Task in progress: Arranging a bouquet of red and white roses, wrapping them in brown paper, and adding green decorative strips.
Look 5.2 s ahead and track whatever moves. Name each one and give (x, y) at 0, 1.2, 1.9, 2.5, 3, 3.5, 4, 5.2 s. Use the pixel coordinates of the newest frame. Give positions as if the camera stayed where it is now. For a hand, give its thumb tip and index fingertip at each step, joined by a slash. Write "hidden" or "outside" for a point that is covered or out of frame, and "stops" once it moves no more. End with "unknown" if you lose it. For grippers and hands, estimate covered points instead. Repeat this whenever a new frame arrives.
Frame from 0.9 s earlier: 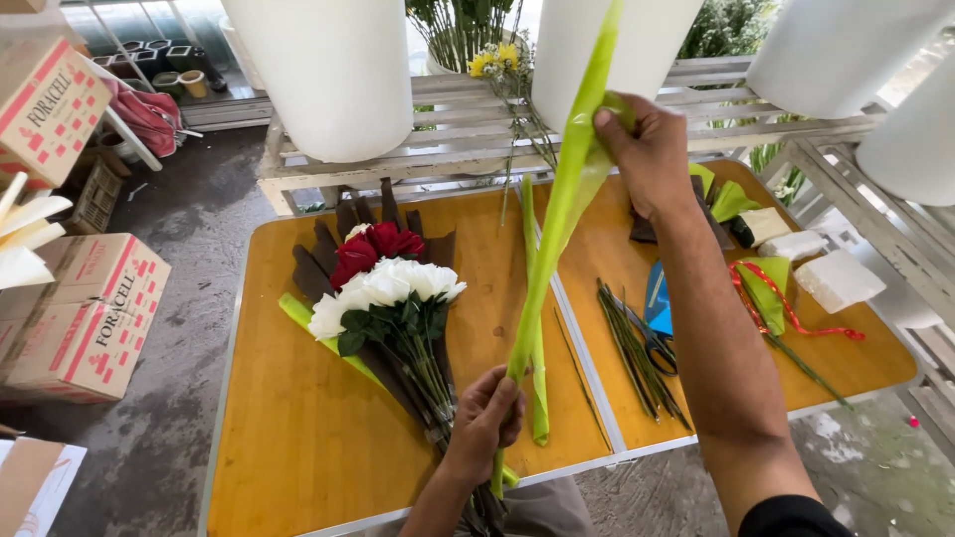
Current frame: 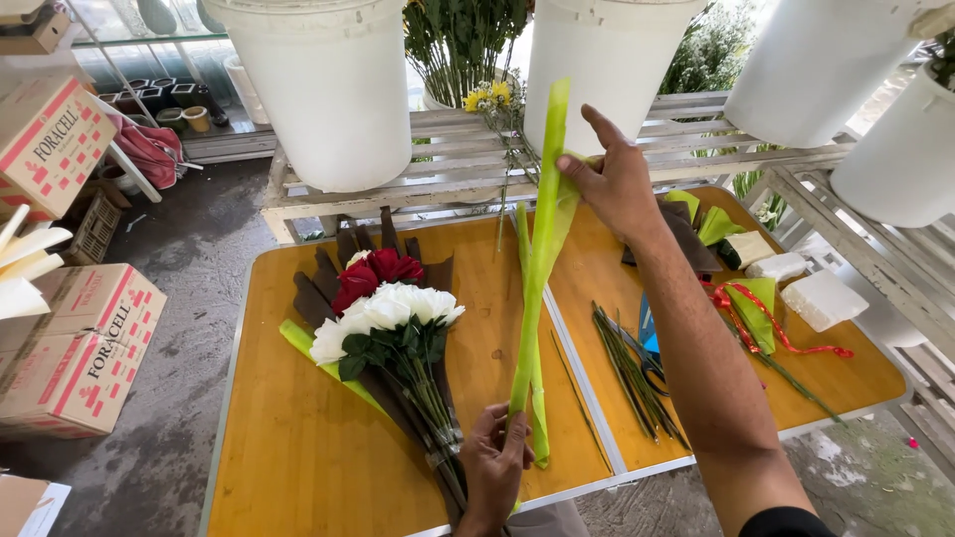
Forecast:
rolled green wrapping paper strip: (537, 268) (542, 276) (541, 269) (641, 252) (613, 303) (584, 274) (573, 310) (665, 330)
left hand: (525, 418)/(527, 410) (541, 303)/(546, 293) (540, 295)/(544, 285) (592, 288)/(603, 270) (607, 302)/(617, 299) (566, 303)/(568, 290) (557, 338)/(558, 329) (671, 334)/(674, 331)
right hand: (558, 161)/(583, 108) (579, 154)/(592, 113) (654, 181)/(616, 173) (649, 398)/(640, 388) (706, 376)/(702, 373) (664, 320)/(662, 326) (679, 325)/(669, 336) (668, 339)/(665, 367)

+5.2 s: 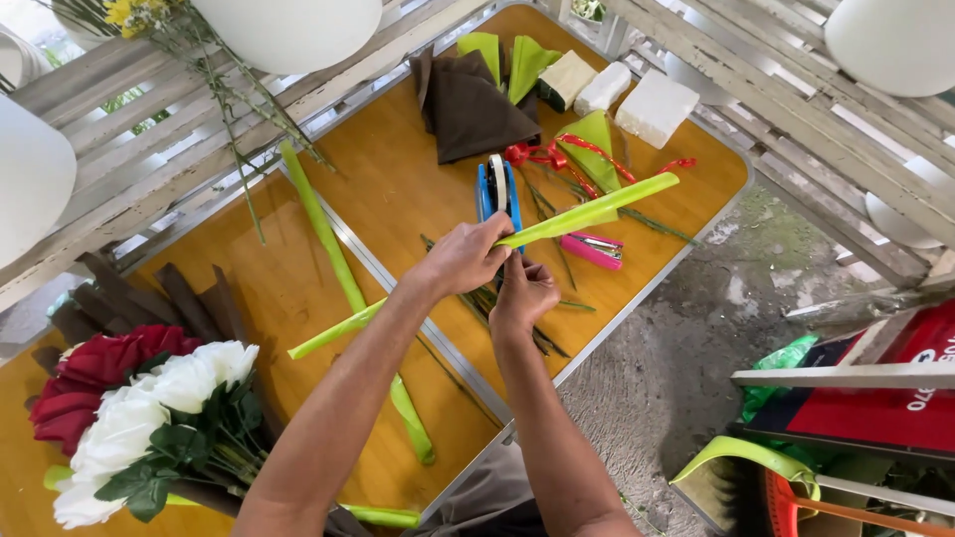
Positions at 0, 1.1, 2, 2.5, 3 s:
rolled green wrapping paper strip: (500, 246) (320, 310) (252, 376) (260, 368) outside
left hand: (507, 249)/(509, 242) (329, 339)/(337, 309) (258, 413)/(191, 399) (266, 406)/(230, 394) outside/(207, 501)
right hand: (510, 249)/(517, 284) (390, 359)/(448, 385) (255, 411)/(343, 432) (280, 401)/(358, 421) (303, 424)/(338, 428)

